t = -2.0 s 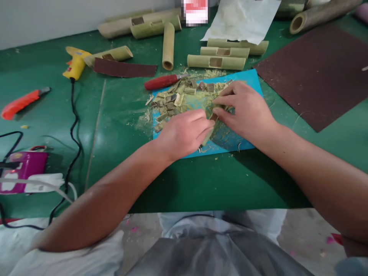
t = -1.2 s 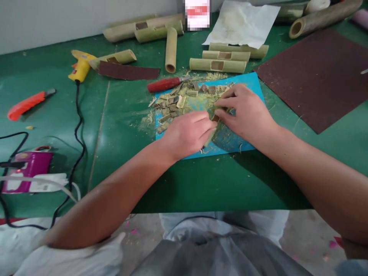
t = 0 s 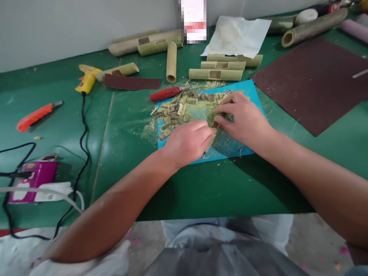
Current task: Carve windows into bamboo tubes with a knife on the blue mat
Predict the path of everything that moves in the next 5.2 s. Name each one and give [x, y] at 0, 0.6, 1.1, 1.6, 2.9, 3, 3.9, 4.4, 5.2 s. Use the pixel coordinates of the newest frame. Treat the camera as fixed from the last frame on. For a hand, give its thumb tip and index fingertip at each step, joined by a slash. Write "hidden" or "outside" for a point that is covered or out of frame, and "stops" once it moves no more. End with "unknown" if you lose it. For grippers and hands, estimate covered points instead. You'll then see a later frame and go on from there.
small folded piece of dark sandpaper: hidden hidden hidden hidden hidden hidden hidden [204, 146] [197, 144]

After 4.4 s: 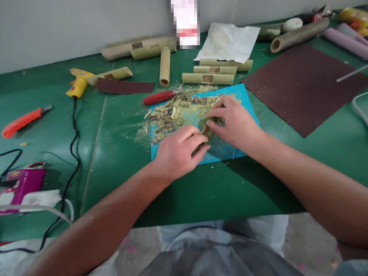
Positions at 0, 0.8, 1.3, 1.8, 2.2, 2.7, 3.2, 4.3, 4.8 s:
green bamboo tube with a cut window: [206, 131] [206, 132] [206, 131] [206, 130] [207, 129] [212, 125] [214, 122] stops
small folded piece of dark sandpaper: [198, 148] [191, 146] [189, 147] hidden hidden hidden [187, 144] hidden hidden
left hand: [197, 144]/[197, 142] [192, 141]/[195, 139] [190, 139]/[196, 137] [196, 142]/[193, 146] [198, 139]/[195, 142] [189, 149]/[191, 145] [188, 140]/[190, 140] [190, 143]/[189, 149] [190, 141]/[187, 150]
right hand: [201, 121]/[195, 123] [200, 121]/[196, 124] [200, 121]/[195, 123] [200, 121]/[196, 123] [200, 121]/[196, 124] [205, 116]/[201, 116] [208, 113]/[205, 113] [207, 113]/[205, 114] [206, 111]/[203, 111]

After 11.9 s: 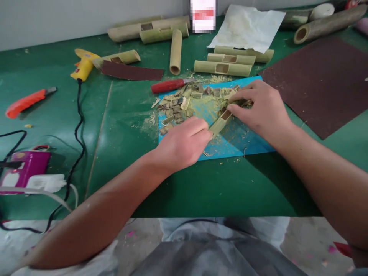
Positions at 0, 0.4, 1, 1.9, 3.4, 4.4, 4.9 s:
green bamboo tube with a cut window: [226, 115] [222, 115] [223, 115] [225, 114] [225, 126] stops
left hand: [199, 135]/[196, 144] [200, 136]/[196, 144] [200, 135]/[196, 143] [199, 133]/[198, 133] [197, 132]/[201, 132] [200, 129]/[203, 132] [198, 129]/[200, 134]
right hand: [220, 106]/[217, 104] [220, 106]/[218, 105] [219, 107]/[217, 105] [218, 107]/[218, 102] [217, 128]/[206, 127] [214, 132]/[210, 128] [213, 131]/[210, 127]

